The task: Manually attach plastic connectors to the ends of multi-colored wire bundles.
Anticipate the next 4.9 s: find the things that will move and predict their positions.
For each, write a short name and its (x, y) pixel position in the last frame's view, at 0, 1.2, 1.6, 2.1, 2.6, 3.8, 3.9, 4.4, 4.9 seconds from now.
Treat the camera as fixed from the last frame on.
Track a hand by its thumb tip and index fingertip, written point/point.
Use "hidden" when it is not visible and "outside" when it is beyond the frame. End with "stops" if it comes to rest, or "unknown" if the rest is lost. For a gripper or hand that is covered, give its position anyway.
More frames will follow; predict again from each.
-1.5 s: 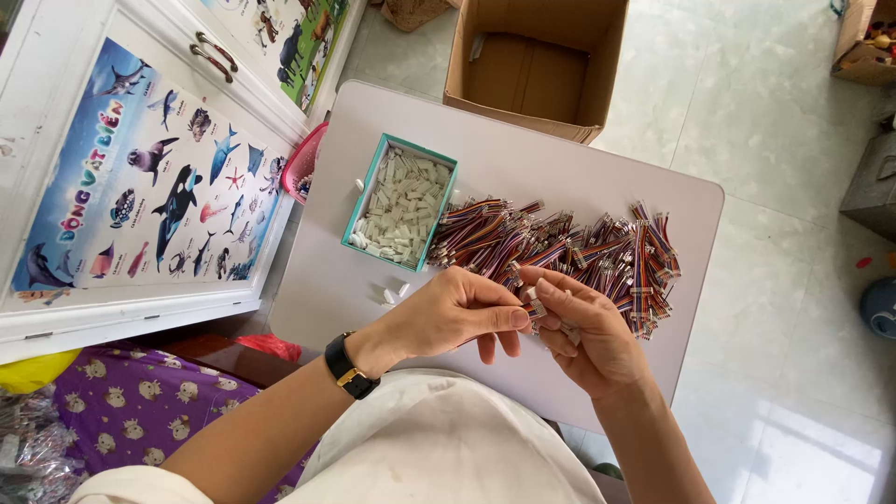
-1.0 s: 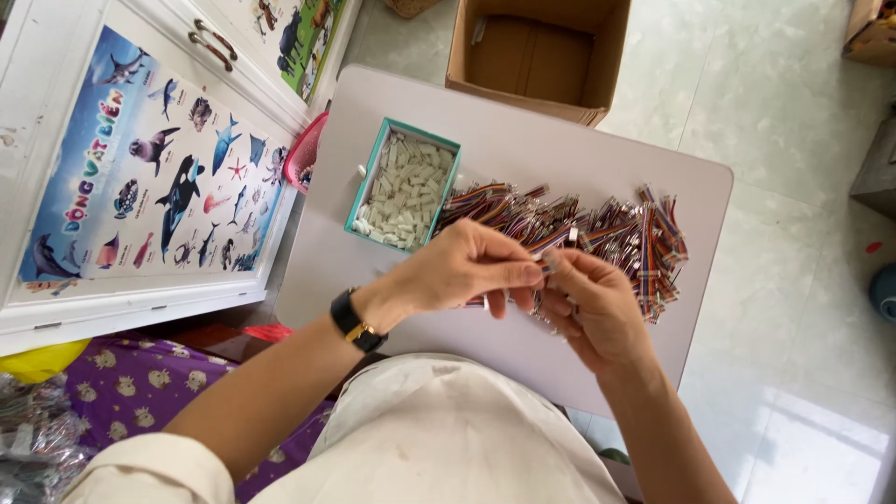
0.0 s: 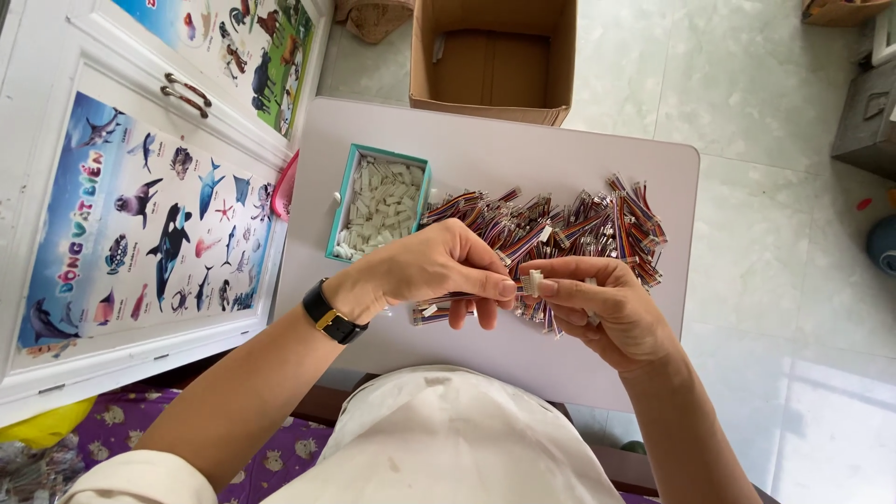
multi-colored wire bundle: (469, 295) (490, 295) (480, 295) (481, 282) (480, 285) (488, 293) (488, 293) (477, 285) (454, 306)
white plastic connector: (533, 283) (534, 291) (526, 291) (523, 284) (519, 286) (504, 290) (505, 289) (498, 285) (472, 307)
handful of white connectors: (591, 301) (588, 294) (578, 295) (570, 294) (567, 298) (549, 295) (549, 294) (541, 292) (559, 316)
left hand: (510, 293)/(510, 305) (513, 304)/(528, 303) (512, 300)/(519, 305) (509, 294)/(507, 313) (503, 298)/(491, 322) (493, 280)/(481, 289) (492, 281)/(482, 299) (484, 292)/(468, 300) (451, 304)/(452, 296)
right hand: (550, 289)/(533, 266) (550, 299)/(537, 277) (537, 301)/(532, 279) (526, 294)/(522, 276) (522, 297)/(520, 281) (508, 298)/(503, 282) (511, 297)/(506, 280) (501, 292)/(497, 274) (637, 263)/(639, 260)

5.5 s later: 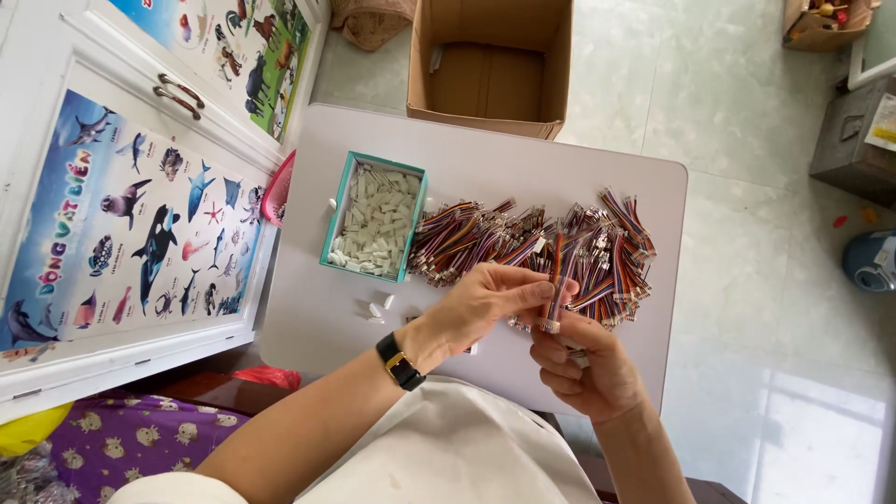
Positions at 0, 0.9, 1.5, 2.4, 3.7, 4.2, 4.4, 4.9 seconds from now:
multi-colored wire bundle: (557, 283) (488, 320) (482, 314) (478, 320) (482, 311) (488, 304) (486, 301) (493, 307)
handful of white connectors: (578, 357) hidden hidden (554, 317) (573, 305) (559, 308) (563, 308) (556, 316)
left hand: (545, 294)/(565, 288) (517, 287)/(531, 296) (516, 287)/(524, 302) (507, 320)/(505, 337) (508, 315)/(520, 318) (507, 314)/(507, 329) (509, 312)/(503, 335) (506, 316)/(498, 340)
right hand: (559, 323)/(535, 321) (551, 281)/(533, 271) (539, 265)/(526, 262) (534, 320)/(520, 295) (538, 309)/(531, 291) (522, 312)/(521, 294) (523, 310)/(523, 292) (515, 315)/(515, 299)

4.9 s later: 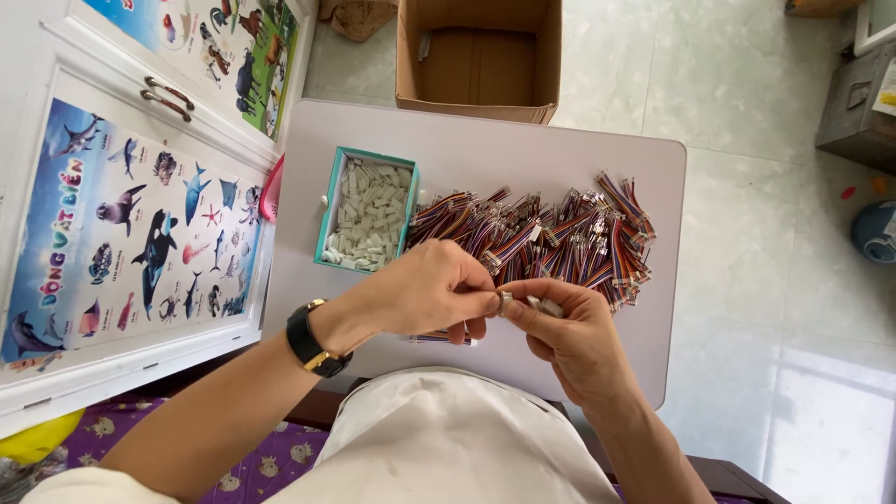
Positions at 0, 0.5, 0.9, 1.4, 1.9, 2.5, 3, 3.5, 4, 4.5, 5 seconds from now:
multi-colored wire bundle: (473, 300) (478, 299) (477, 299) (485, 286) (485, 278) (485, 292) (441, 306) (425, 291) hidden hidden hidden
white plastic connector: (504, 301) (501, 301) (502, 300) (513, 286) (510, 278) (506, 289) (459, 310) hidden hidden hidden hidden
multi-colored wire bundle: hidden hidden hidden hidden hidden hidden (608, 261) (552, 303) (516, 288) (509, 329) (491, 307)
handful of white connectors: (546, 307) (545, 305) (544, 307) (547, 297) (540, 291) (534, 297) (560, 325) (589, 355) (583, 340) (577, 325) (571, 309)
left hand: (492, 308)/(484, 333) (481, 311)/(470, 337) (481, 306)/(474, 327) (492, 285)/(493, 271) (487, 287)/(476, 295) (493, 299)/(486, 307) (449, 312)/(450, 307) (540, 308)/(567, 297) (524, 276)/(538, 264) (533, 306)/(549, 308) (511, 287)/(525, 289)
right hand: (504, 307)/(505, 291) (504, 308)/(504, 292) (501, 307)/(500, 293) (516, 296)/(514, 283) (516, 286)/(510, 270) (510, 293)/(504, 286) (594, 275)/(615, 279) (569, 312)/(560, 327) (520, 326)/(510, 328) (538, 279)/(522, 275) (567, 284)/(521, 245)

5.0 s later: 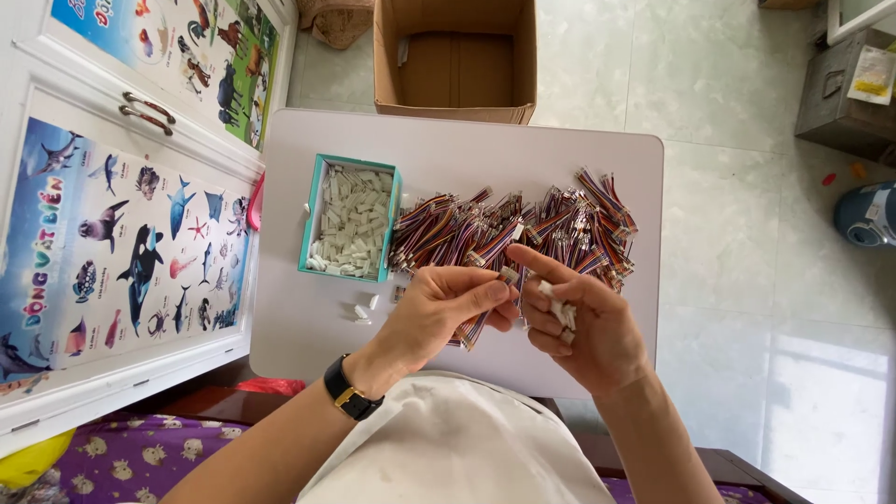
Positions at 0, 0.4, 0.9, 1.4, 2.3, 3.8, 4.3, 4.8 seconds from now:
multi-colored wire bundle: (482, 314) (472, 327) (447, 344) (442, 340) (473, 322) (472, 320) (473, 312) (471, 311)
handful of white connectors: (561, 311) (556, 355) (565, 358) (561, 358) hidden hidden hidden hidden
left hand: (501, 293)/(515, 294) (495, 326)/(504, 327) (487, 342)/(492, 344) (488, 342)/(491, 343) (493, 336)/(492, 360) (477, 329)/(478, 345) (482, 325)/(476, 329) (482, 321)/(476, 328)
right hand: (556, 287)/(509, 250) (522, 317)/(506, 305) (521, 332)/(506, 311) (521, 333)/(504, 310) (507, 326)/(504, 311) (506, 332)/(499, 323) (505, 324)/(501, 307) (501, 324)/(497, 309)

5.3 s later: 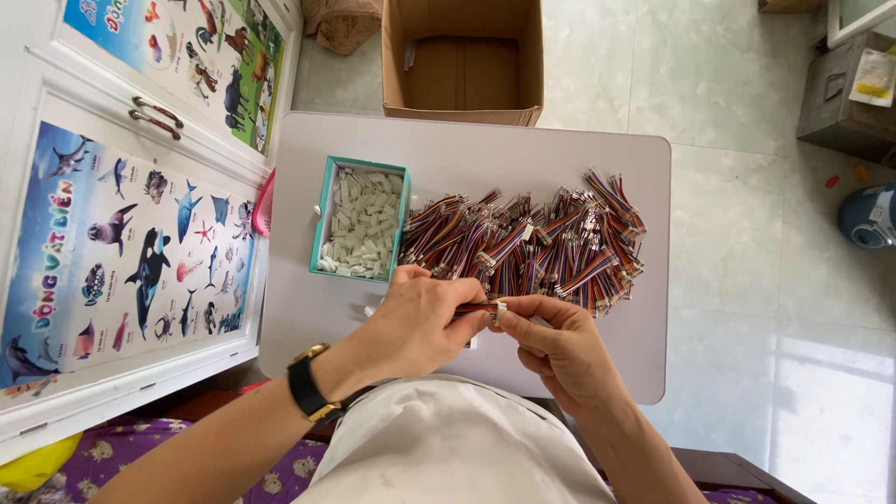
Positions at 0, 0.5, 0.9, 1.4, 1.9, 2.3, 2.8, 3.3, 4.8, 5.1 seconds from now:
multi-colored wire bundle: (472, 308) (440, 311) (439, 319) (439, 319) hidden hidden hidden hidden hidden hidden
white plastic connector: (501, 309) (463, 309) (462, 316) (462, 316) hidden hidden hidden hidden hidden hidden
multi-colored wire bundle: hidden hidden hidden (509, 262) (505, 272) (503, 321) (464, 286) (466, 291) (474, 324) (474, 323)
white plastic connector: hidden hidden hidden hidden (534, 239) (534, 239) (534, 239) (538, 231) (536, 314) (534, 314)
handful of white connectors: hidden hidden (545, 339) (536, 291) hidden hidden hidden hidden hidden hidden
left hand: (489, 319)/(479, 319) (454, 322)/(446, 316) (486, 257)/(480, 261) (496, 257)/(497, 262) (505, 240)/(523, 237) (534, 298)/(547, 305) (492, 254)/(501, 265) (485, 277)/(495, 285) (512, 329)/(513, 336) (510, 327)/(514, 332)
right hand: (504, 319)/(499, 306) (531, 315)/(518, 327) (527, 297)/(509, 303) (525, 263)/(513, 266) (518, 307)/(508, 303) (539, 273)/(531, 264) (567, 235)/(560, 241) (538, 233)/(546, 234) (546, 321)/(530, 296) (542, 319)/(529, 294)

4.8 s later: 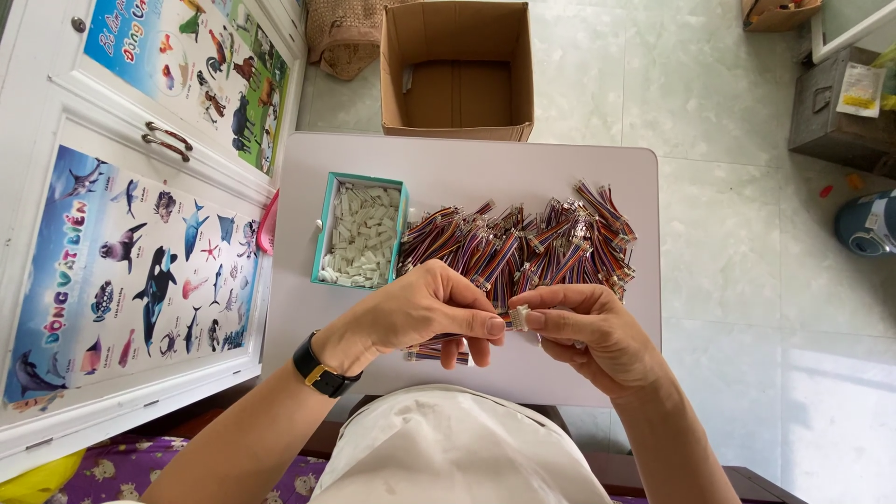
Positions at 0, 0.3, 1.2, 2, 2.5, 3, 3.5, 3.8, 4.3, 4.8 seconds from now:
white plastic connector: (519, 318) (517, 317) (515, 320) (500, 314) (487, 318) hidden hidden hidden hidden hidden
multi-colored wire bundle: hidden hidden hidden hidden hidden (518, 295) (504, 271) (481, 290) (480, 337) (463, 315)
left hand: (499, 334)/(500, 341) (497, 332)/(502, 338) (501, 334)/(501, 339) (489, 325)/(487, 347) (476, 330)/(475, 344) (488, 300)/(476, 284) (495, 290)/(493, 274) (484, 266)/(497, 265) (508, 305)/(519, 310) (487, 292)/(500, 295)
right hand: (534, 327)/(518, 302) (530, 325)/(517, 301) (525, 325)/(517, 306) (501, 325)/(502, 313) (490, 329)/(489, 316) (518, 313)/(506, 326) (502, 298)/(492, 299) (489, 328)/(482, 324) (513, 278)/(503, 279) (543, 290)/(515, 270)

